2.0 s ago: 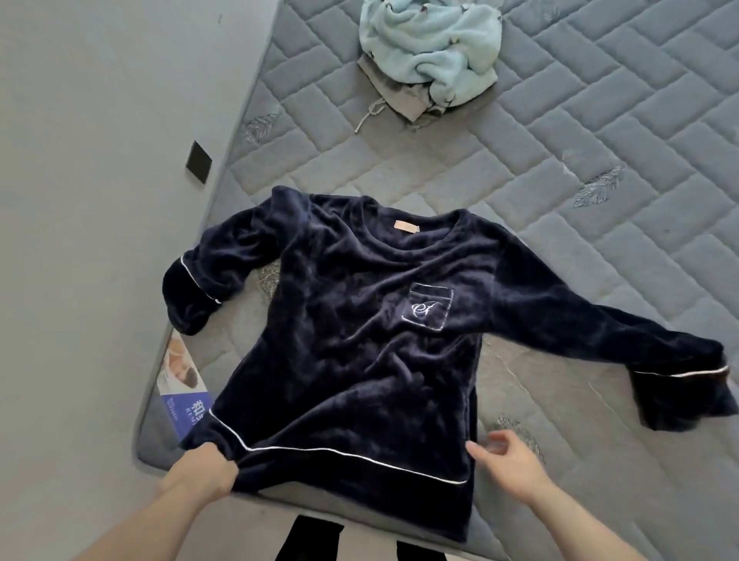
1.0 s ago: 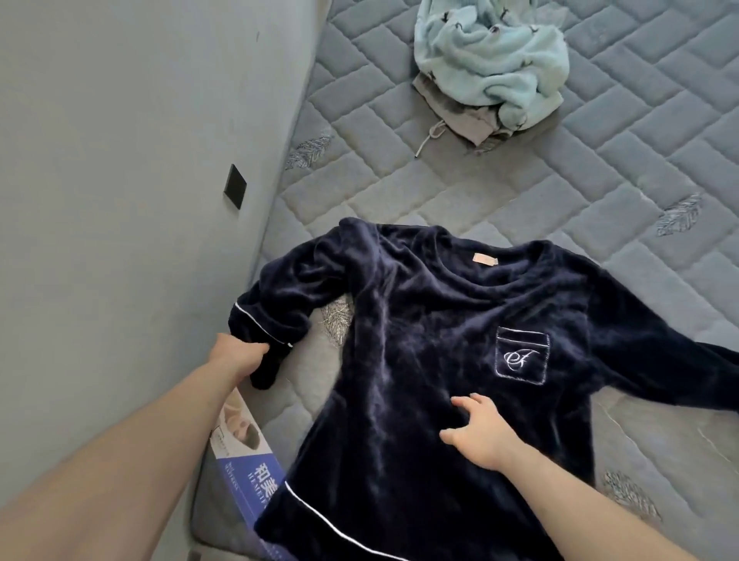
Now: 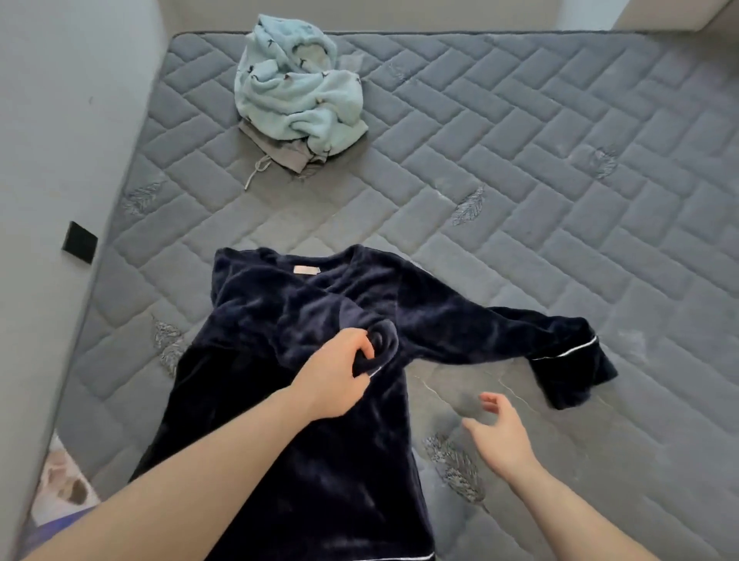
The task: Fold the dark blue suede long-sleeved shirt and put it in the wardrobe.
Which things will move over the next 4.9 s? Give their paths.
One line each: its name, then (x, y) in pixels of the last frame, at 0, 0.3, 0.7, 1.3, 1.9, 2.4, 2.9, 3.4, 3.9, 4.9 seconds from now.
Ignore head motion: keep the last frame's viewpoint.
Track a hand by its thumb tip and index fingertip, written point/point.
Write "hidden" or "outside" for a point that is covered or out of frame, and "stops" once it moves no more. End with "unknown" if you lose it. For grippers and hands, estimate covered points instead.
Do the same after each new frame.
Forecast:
dark blue long-sleeved shirt: (300, 382) (308, 368) (308, 376) (289, 393) (294, 411) (304, 422) (292, 421) (290, 416) (301, 385) (282, 442)
left hand: (365, 377)/(371, 362) (347, 390)/(352, 368) (373, 395)/(372, 370) (277, 404)/(267, 377) (156, 527)/(132, 510) (259, 532)/(266, 460) (250, 551)/(271, 534) (208, 377)/(211, 363) (244, 279)/(235, 283) (209, 407)/(216, 415)
right hand: (467, 421)/(481, 399) (537, 386)/(589, 386) (541, 349)/(550, 361) (291, 331)/(285, 323) (370, 508)/(413, 470) (372, 513)/(368, 477) (304, 541)/(305, 464) (349, 386)/(358, 396) (346, 275)/(389, 277) (356, 383)/(338, 382)

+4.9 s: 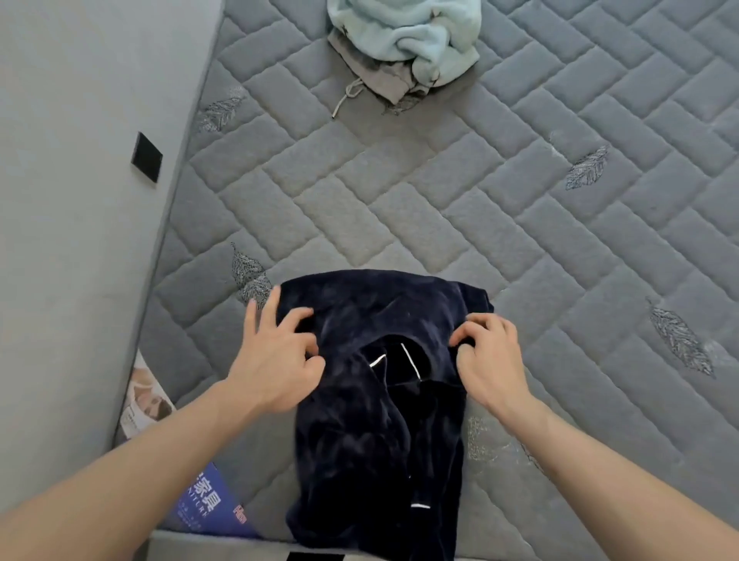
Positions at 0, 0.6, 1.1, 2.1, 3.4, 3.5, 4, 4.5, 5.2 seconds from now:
dark blue long-sleeved shirt: (381, 399) (389, 405) (389, 406) (382, 335) (416, 393) (420, 384) (665, 516) hidden hidden
left hand: (316, 355)/(316, 362) (377, 411)/(377, 348) (367, 404)/(378, 349) (340, 371)/(353, 355) (345, 324)/(358, 347) (356, 318)/(375, 345) (690, 507)/(525, 389) unknown
right hand: (466, 350)/(448, 347) (423, 382)/(467, 384) (448, 429)/(467, 422) (431, 292)/(450, 315) (499, 358)/(490, 377) (502, 357)/(496, 378) outside unknown

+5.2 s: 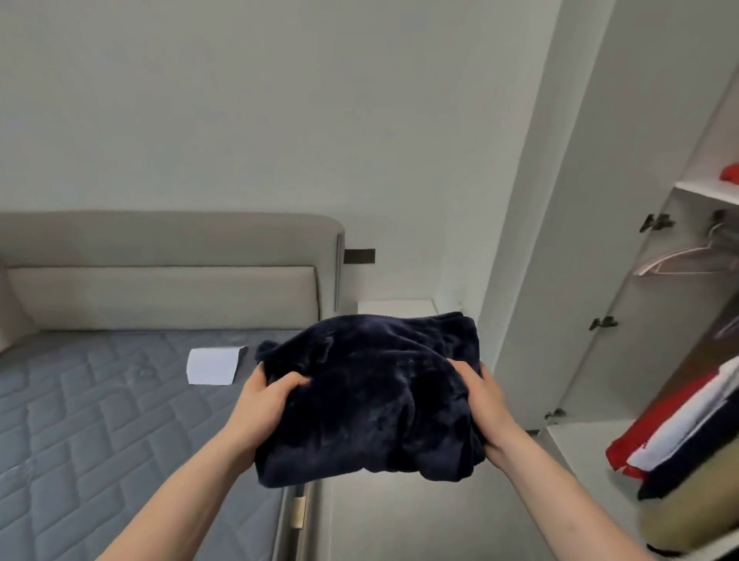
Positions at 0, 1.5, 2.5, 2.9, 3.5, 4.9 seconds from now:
dark blue long-sleeved shirt: (369, 399) (668, 169) outside outside outside outside
left hand: (305, 381)/(296, 361) (639, 162)/(636, 159) outside outside outside (577, 196)/(581, 185)
right hand: (439, 363)/(441, 358) outside outside outside outside (624, 179)/(621, 164)

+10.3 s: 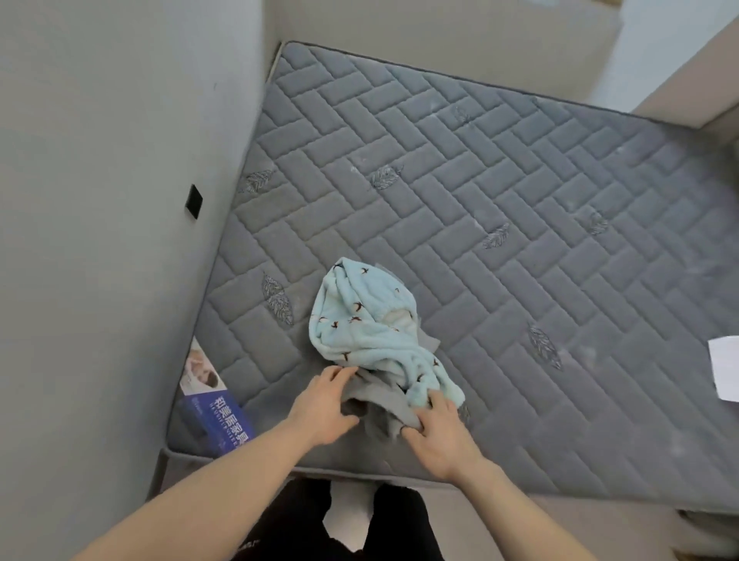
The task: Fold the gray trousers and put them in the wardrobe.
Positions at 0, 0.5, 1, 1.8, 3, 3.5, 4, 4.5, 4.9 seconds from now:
gray drawstring trousers: (379, 405) (410, 438) (425, 436) (255, 441) (366, 428) (511, 264) (432, 456) (555, 504) (559, 423)
light blue patterned fleece garment: (372, 326) (424, 317) stops
left hand: (360, 417)/(354, 364) (380, 477)/(384, 400) (388, 354)/(365, 342) (321, 357)/(289, 357) (246, 304)/(237, 314) (292, 117)/(314, 113) (309, 383)/(306, 383) (391, 303)/(421, 303) (378, 457)/(414, 446)
right hand: (402, 429)/(411, 441) (450, 434)/(430, 412) (687, 399)/(630, 387) (476, 448)/(489, 405) (538, 383)/(517, 377) outside (554, 455)/(547, 452) outside (685, 490)/(707, 496)

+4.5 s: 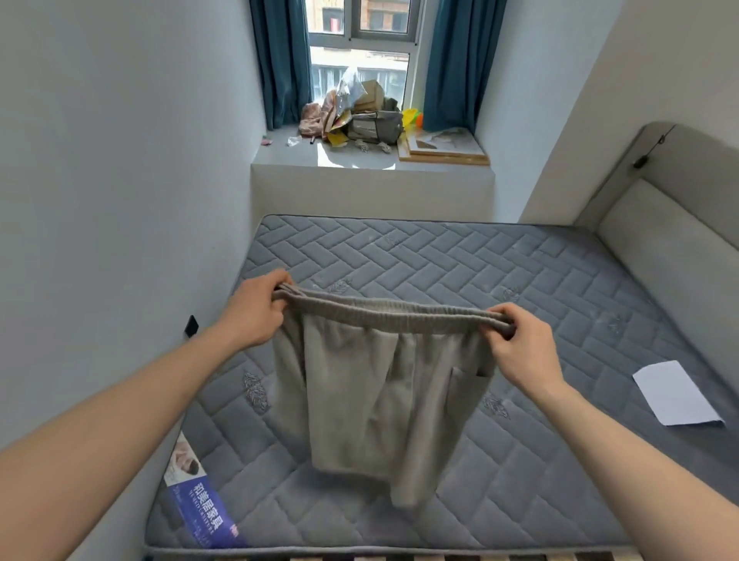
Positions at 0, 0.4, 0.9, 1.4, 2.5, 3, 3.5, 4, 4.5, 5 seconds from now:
gray drawstring trousers: (379, 393) (385, 358) (368, 449) (364, 455) (336, 449) (331, 450) (331, 456) (329, 454) (333, 489) (335, 498)
left hand: (282, 301)/(292, 295) (288, 399)/(306, 384) (308, 525)/(319, 519) (344, 515)/(347, 511) (297, 543)/(306, 534) (320, 440)/(317, 420) (303, 399)/(302, 399) (313, 405)/(307, 405) (308, 530)/(315, 522) (307, 480)/(304, 452)
right hand: (484, 329)/(481, 324) (488, 402)/(481, 389) (442, 524)/(431, 516) (418, 466)/(438, 459) (311, 463)/(309, 439) (347, 403)/(351, 407) (354, 399)/(363, 381) (347, 394)/(349, 393) (372, 522)/(364, 513) (356, 481)/(373, 452)

